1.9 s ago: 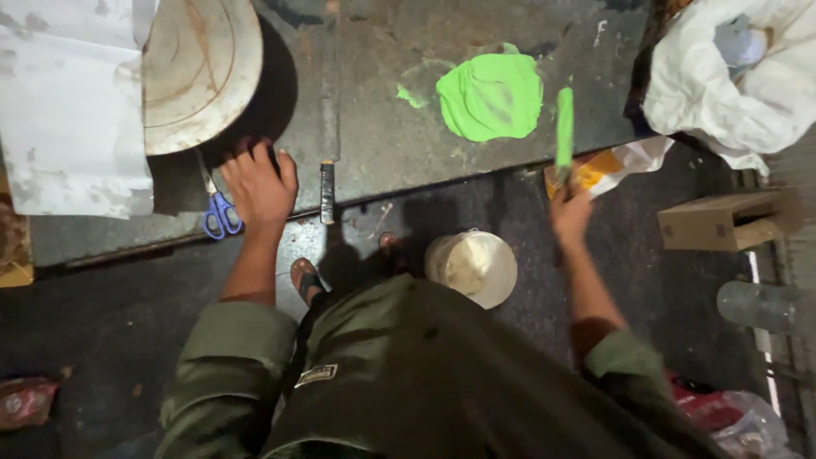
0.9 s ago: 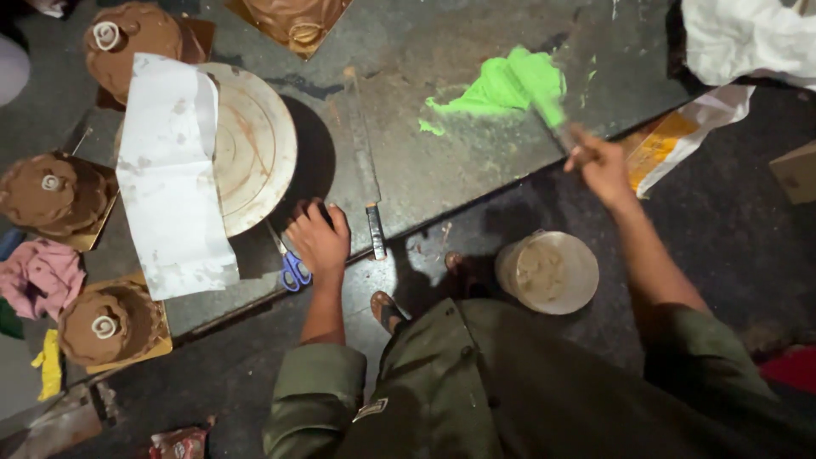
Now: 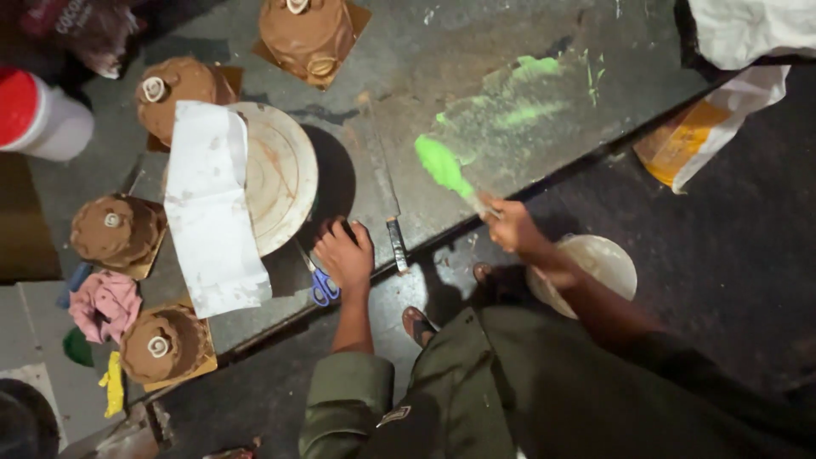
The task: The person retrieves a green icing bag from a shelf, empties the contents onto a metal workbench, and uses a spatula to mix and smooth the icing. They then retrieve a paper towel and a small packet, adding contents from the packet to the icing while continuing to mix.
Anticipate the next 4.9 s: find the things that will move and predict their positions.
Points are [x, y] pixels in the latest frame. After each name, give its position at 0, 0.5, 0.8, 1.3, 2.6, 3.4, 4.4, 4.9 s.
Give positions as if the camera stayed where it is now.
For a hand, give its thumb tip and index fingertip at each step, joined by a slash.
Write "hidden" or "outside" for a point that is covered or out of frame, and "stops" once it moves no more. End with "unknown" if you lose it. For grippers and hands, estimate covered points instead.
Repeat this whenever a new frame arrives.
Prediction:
red-handled metal spatula: [474, 201] [569, 145] [596, 140] [547, 153] [530, 168] [522, 171] [510, 196] [510, 196]
white paper sheet: [212, 208] [212, 208] [212, 208] [212, 208] [212, 208] [203, 197] [346, 187] [398, 214]
lump of green icing: [441, 164] [539, 106] [541, 106] [524, 107] [499, 128] [504, 123] [496, 152] [496, 152]
left hand: [353, 222]/[338, 216] [352, 222]/[338, 217] [353, 224]/[337, 218] [351, 222]/[338, 217] [352, 224]/[338, 218] [272, 185]/[213, 177] [356, 263]/[359, 242] [318, 285]/[302, 261]
right hand: [488, 210]/[484, 188] [585, 164]/[587, 140] [596, 170]/[600, 147] [547, 182]/[548, 180] [541, 193]/[541, 166] [525, 183]/[533, 172] [455, 186]/[427, 199] [407, 220]/[398, 207]

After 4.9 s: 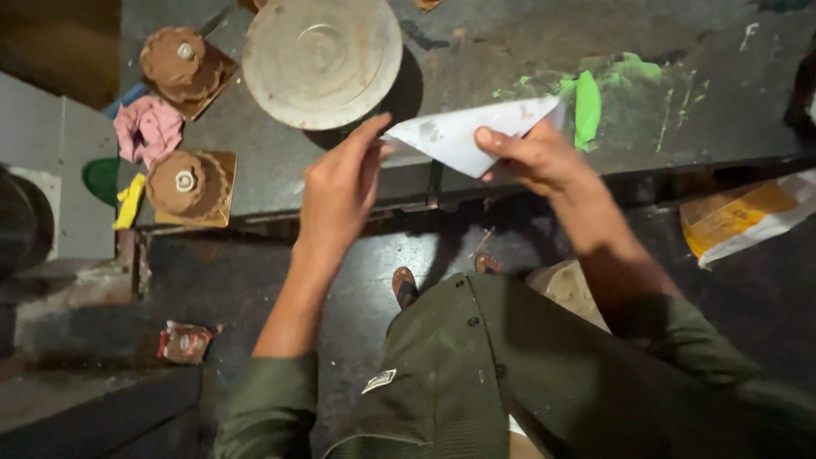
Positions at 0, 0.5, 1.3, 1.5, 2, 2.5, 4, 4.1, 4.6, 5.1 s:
white paper sheet: [469, 135] [489, 134] [469, 138] [471, 152] [514, 157] [501, 157] [524, 148] [496, 178] [467, 173] [463, 217]
left hand: [384, 152]/[384, 116] [396, 159]/[391, 119] [355, 133]/[359, 119] [356, 131]/[358, 119] [380, 134]/[387, 121] [369, 134]/[380, 127] [357, 152]/[367, 142] [361, 163]/[369, 148] [386, 209]/[387, 195] [413, 256]/[403, 229]
right hand: [482, 136]/[474, 126] [533, 101]/[520, 95] [555, 73]/[587, 7] [546, 103]/[537, 81] [560, 146]/[557, 113] [575, 143]/[569, 116] [547, 136]/[530, 127] [526, 149]/[508, 144] [507, 136]/[498, 118] [483, 234]/[465, 224]

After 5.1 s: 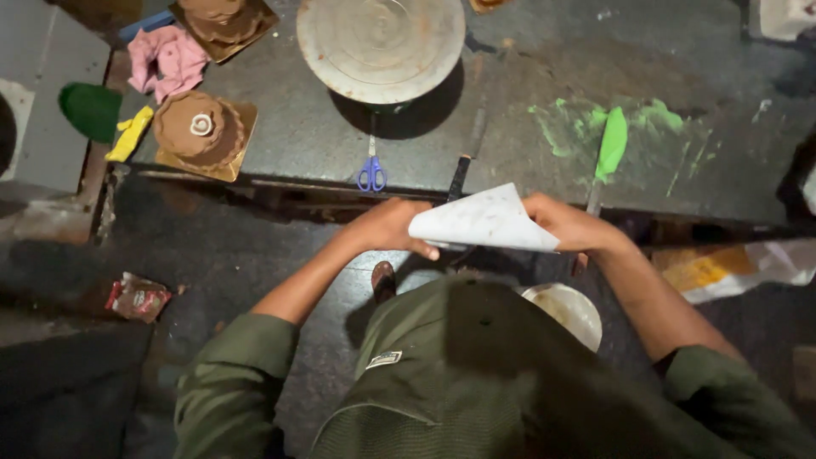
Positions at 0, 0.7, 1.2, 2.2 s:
red-handled metal spatula: [595, 195] [595, 195] [608, 189] [649, 138]
white paper sheet: [485, 221] [457, 183] [457, 193] [541, 173]
lump of green icing: [612, 142] [612, 142] [610, 143] [563, 167]
left hand: [434, 249]/[429, 221] [434, 222]/[425, 194] [430, 220]/[421, 197] [509, 217]/[505, 186]
right hand: [508, 241]/[490, 228] [623, 163]/[623, 149] [592, 217]/[585, 214] [666, 139]/[631, 132]

